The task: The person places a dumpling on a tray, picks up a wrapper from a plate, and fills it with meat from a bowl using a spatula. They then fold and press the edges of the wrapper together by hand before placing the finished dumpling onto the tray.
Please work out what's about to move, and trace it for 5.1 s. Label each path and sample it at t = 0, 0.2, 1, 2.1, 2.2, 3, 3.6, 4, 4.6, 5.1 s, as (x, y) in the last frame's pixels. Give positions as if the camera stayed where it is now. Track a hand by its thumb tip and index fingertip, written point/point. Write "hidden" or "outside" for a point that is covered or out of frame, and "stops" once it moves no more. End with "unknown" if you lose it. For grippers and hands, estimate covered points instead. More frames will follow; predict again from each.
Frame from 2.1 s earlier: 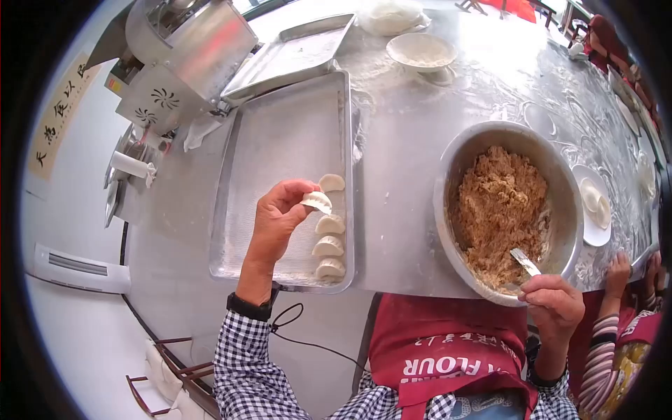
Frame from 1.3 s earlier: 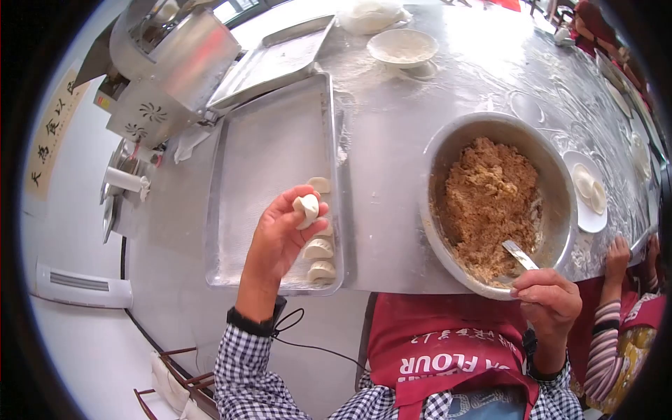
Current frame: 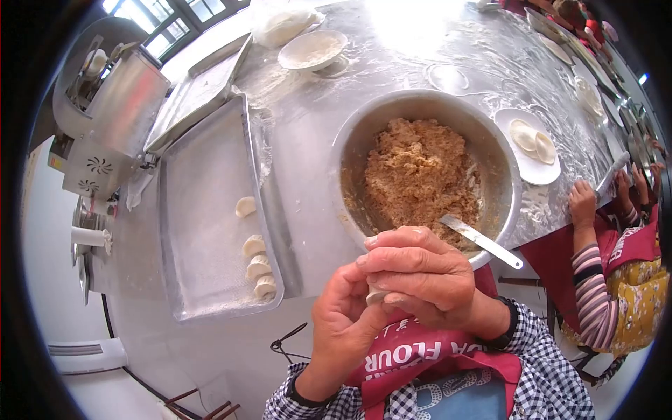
pleated white dumpling: (378, 292) (366, 287) (247, 225) stops
round dumpling wrapper: hidden hidden hidden hidden hidden hidden hidden hidden (582, 142) (543, 147)
left hand: (396, 300)/(380, 258) (363, 298)/(352, 257) (240, 227)/(245, 217) (230, 210)/(234, 195) (236, 206)/(243, 190) (236, 212)/(241, 201) (248, 222)/(251, 217) (239, 206)/(244, 197) (238, 211)/(242, 197) (291, 295)/(299, 274)
right hand: (384, 303)/(378, 279) (375, 310)/(369, 272) (377, 287)/(371, 279) (378, 287)/(376, 279) (379, 286)/(377, 279) (380, 281)/(379, 275) unknown

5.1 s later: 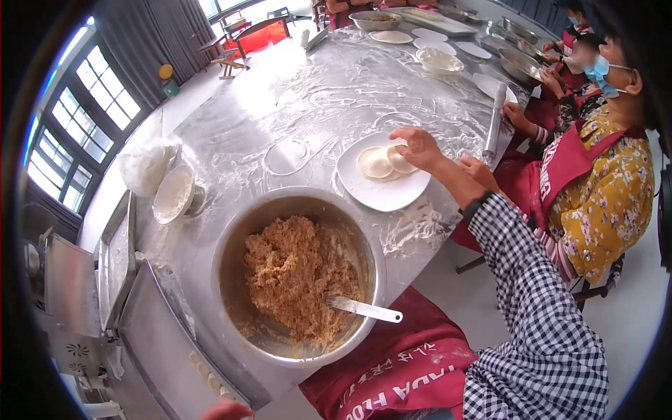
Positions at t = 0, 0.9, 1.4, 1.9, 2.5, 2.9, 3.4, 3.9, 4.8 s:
flat metal spatula: (363, 309) (363, 309) (363, 309) (348, 298) (334, 322) (330, 301) (324, 290) (318, 359) (316, 360)
round dumpling wrapper: (402, 157) (375, 227) (286, 371) (281, 385) (286, 389) (286, 388) (276, 380) (280, 359) (280, 358)
scoop of meat filling: hidden hidden hidden hidden hidden (301, 348) (291, 336) (282, 355) (281, 357)
left hand: (231, 418)/(229, 403) (328, 366)/(320, 335) (295, 367)/(287, 349) (287, 384)/(280, 368) (284, 387)/(282, 376) (272, 388)/(280, 375) (258, 381)/(269, 363) (261, 360)/(278, 338) (261, 360)/(275, 338)
right hand: (398, 146)/(390, 138) (365, 207)/(361, 202) (384, 288)/(373, 284) (343, 310)/(336, 306) (329, 326)/(323, 323) (320, 302)/(317, 301) (324, 277)/(318, 275) (354, 374)/(342, 373) (356, 369)/(345, 366)

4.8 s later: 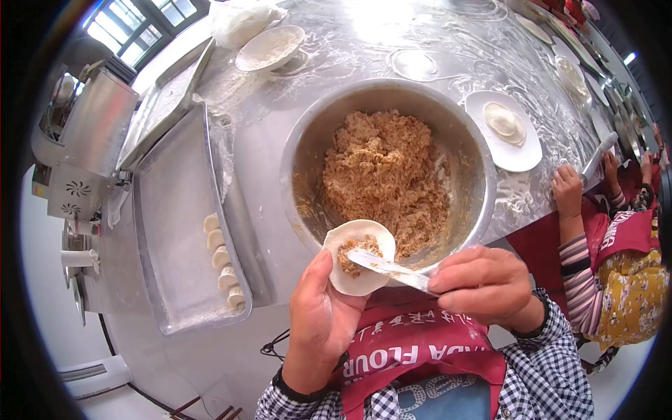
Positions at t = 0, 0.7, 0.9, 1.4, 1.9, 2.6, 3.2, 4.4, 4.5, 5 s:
flat metal spatula: (407, 276) (434, 252) (432, 246) (456, 214) (450, 227) stops
round dumpling wrapper: (359, 257) (367, 270) (368, 271) (339, 262) (390, 276) (398, 280) (408, 282) (406, 306) (398, 301) (392, 295)
scoop of meat filling: (358, 255) (365, 264) (367, 270) (339, 261) (389, 274) (397, 279) (410, 279) (405, 306) (397, 302) (391, 295)
left hand: (321, 251)/(349, 230) (335, 245)/(371, 234) (336, 247)/(373, 236) (310, 247)/(336, 227) (358, 256)/(390, 237) (365, 262)/(393, 243) (406, 291)/(397, 244) (417, 326)/(418, 280) (412, 321)/(412, 279) (404, 305)/(393, 268)
right hand: (452, 305)/(446, 295) (477, 233)/(462, 224) (471, 228)/(458, 222) (473, 222)/(470, 217) (447, 308)/(449, 276) (433, 289)/(439, 280) (436, 293)/(445, 282) (429, 296)/(437, 283) (432, 292)/(440, 276) (418, 304)/(438, 277)

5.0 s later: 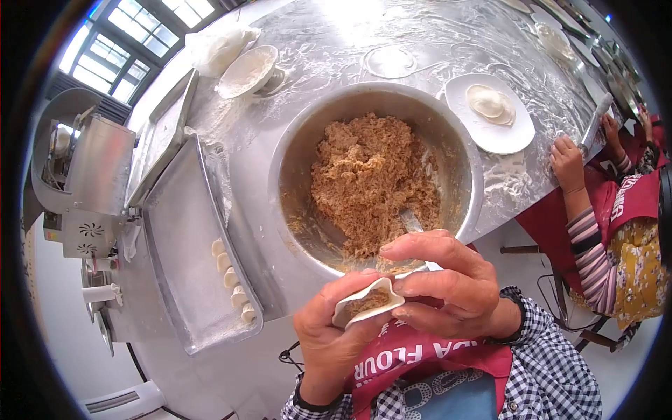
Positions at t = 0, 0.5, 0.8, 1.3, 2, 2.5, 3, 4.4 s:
round dumpling wrapper: (369, 302) (372, 301) (372, 302) (373, 302) (383, 302) (379, 304) stops
left hand: (387, 310)/(370, 277) (393, 304)/(370, 270) (394, 300)/(372, 267) (385, 303)/(371, 268) (406, 308)/(379, 271) (400, 305)/(379, 271) (400, 308)/(384, 276) (397, 310)/(384, 277)

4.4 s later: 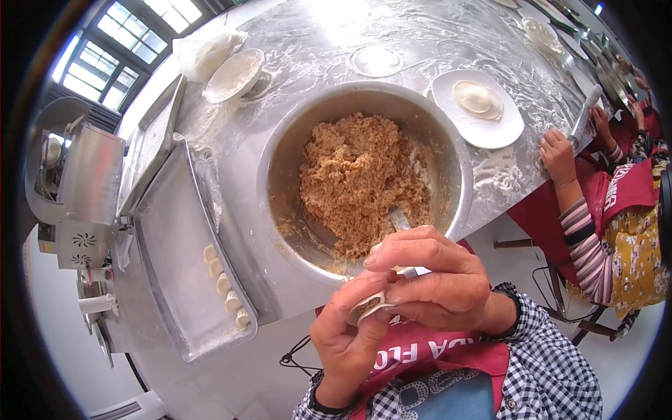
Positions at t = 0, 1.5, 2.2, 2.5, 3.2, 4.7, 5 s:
round dumpling wrapper: (371, 307) (371, 293) (378, 293) (379, 291) (377, 288) (365, 295) (359, 296)
left hand: (389, 309)/(374, 276) (383, 303)/(370, 262) (389, 300)/(377, 257) (384, 300)/(373, 259) (388, 295)/(371, 254) (352, 300)/(359, 260) (354, 301)/(357, 265)
right hand: (387, 309)/(395, 292) (383, 306)/(389, 291) (384, 303)/(391, 285) (382, 299)/(389, 285) (383, 298)/(388, 282) (432, 280)/(421, 273) (423, 255)/(416, 248)

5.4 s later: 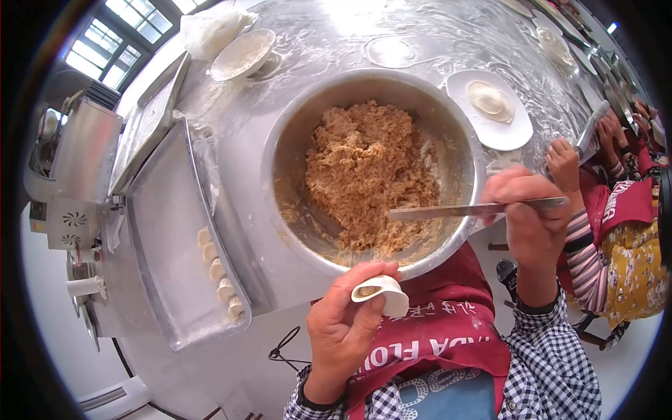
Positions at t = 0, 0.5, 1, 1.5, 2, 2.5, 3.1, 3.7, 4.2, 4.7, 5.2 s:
flat metal spatula: (478, 209) (485, 258) (471, 279) (447, 314) (458, 221) (457, 212) (441, 185) (455, 227) (483, 242) stops
round dumpling wrapper: (381, 295) (389, 296) (390, 297) (386, 295) (382, 288) (383, 276) (380, 278) (355, 270) (399, 270) (395, 271) (389, 273)
scoop of meat filling: (366, 291) (379, 290) (381, 291) (374, 283) (367, 283) hidden hidden hidden hidden hidden hidden
left hand: (386, 297)/(380, 262) (393, 297)/(386, 263) (394, 297)/(388, 265) (388, 295)/(386, 263) (381, 287)/(380, 260) (381, 286)/(373, 256) (374, 283)/(373, 255) (346, 277)/(341, 247) (395, 280)/(392, 241) (396, 284)/(388, 245) (384, 279)/(378, 248)
right hand: (493, 212)/(491, 196) (520, 251)/(511, 238) (502, 275)/(500, 262) (484, 337)/(485, 329) (463, 232)/(468, 222) (486, 265)/(502, 237) (464, 159)/(465, 145) (476, 242)/(476, 233) (417, 293)/(423, 259) (401, 280)/(409, 267) (401, 281)/(401, 270)

